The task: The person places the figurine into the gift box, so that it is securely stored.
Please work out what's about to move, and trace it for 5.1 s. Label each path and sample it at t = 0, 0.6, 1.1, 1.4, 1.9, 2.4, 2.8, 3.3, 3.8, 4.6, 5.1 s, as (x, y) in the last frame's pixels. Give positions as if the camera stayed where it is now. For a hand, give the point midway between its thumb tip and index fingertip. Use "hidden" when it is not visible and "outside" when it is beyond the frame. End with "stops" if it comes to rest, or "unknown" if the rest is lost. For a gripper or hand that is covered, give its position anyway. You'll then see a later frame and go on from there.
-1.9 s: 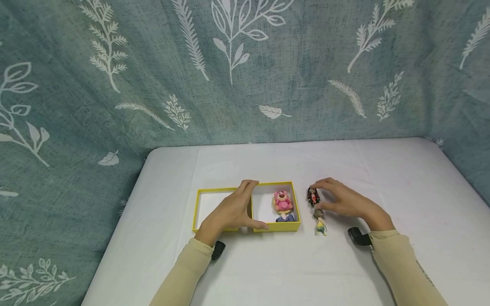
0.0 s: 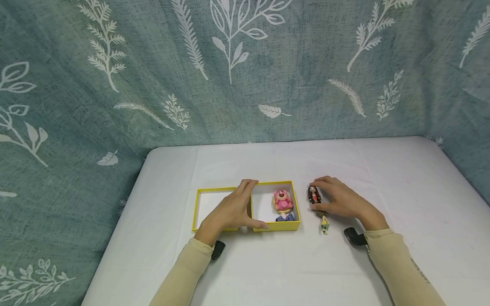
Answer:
long black-haired figurine in black and red: (315, 195) (313, 190) (309, 189) (305, 191) (299, 193) (292, 196) (279, 201) (274, 203) (273, 204) (268, 205) (266, 203)
right hand: (313, 194) (313, 190) (310, 189) (305, 190) (300, 193) (292, 196) (281, 200) (277, 204) (276, 205) (272, 206) (269, 205)

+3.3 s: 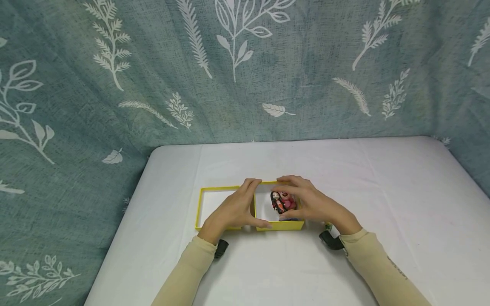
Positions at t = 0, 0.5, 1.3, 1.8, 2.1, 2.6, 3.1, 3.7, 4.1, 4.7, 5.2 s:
long black-haired figurine in black and red: (278, 202) (277, 203) (271, 204) (269, 202) (269, 202) (268, 203) (264, 203) stops
right hand: (281, 203) (279, 204) (275, 205) (273, 204) (272, 205) (270, 204) (267, 204) stops

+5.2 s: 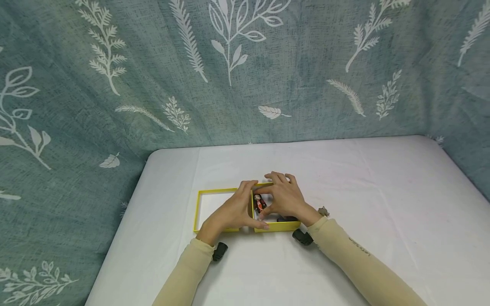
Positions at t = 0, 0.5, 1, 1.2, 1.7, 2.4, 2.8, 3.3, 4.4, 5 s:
right hand: (263, 203) (263, 204) (264, 205) (264, 205) (265, 205) (266, 206) (267, 206) (271, 204) (315, 207) (323, 215)

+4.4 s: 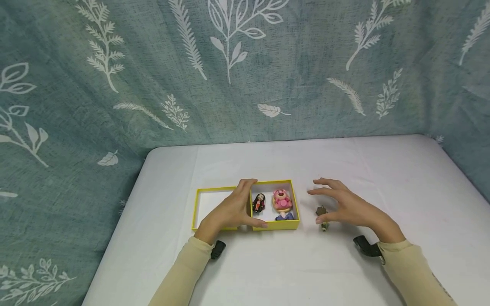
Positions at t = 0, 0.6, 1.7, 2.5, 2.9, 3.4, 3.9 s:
right hand: (314, 206) (322, 215) (329, 217) (329, 219) (328, 215) (329, 214) (325, 209)

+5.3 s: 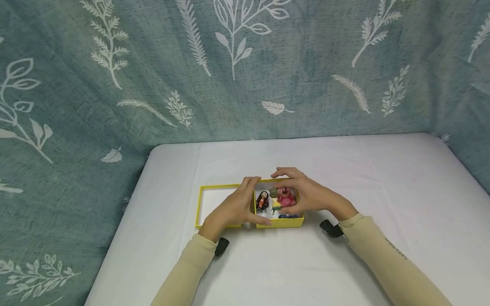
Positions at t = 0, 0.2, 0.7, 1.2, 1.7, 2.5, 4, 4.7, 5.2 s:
brown-haired figurine in yellow and green: (276, 201) (275, 201) (273, 201) (272, 205) (269, 206) (267, 207) (266, 210) stops
right hand: (281, 200) (280, 200) (278, 200) (276, 203) (273, 204) (271, 205) (270, 209) stops

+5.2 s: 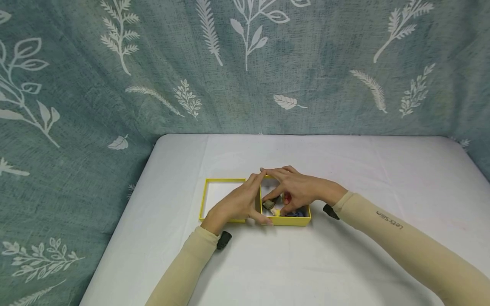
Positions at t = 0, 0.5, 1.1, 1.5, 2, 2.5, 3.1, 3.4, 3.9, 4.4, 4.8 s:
left hand: (275, 193) (274, 194) (276, 194) (275, 194) (276, 194) (276, 194) (275, 195) (274, 194) (275, 195) (271, 192) (246, 189)
right hand: (277, 208) (276, 206) (276, 207) (276, 203) (276, 208) (276, 210) (277, 209) (279, 210) (278, 209) (277, 203) (273, 197)

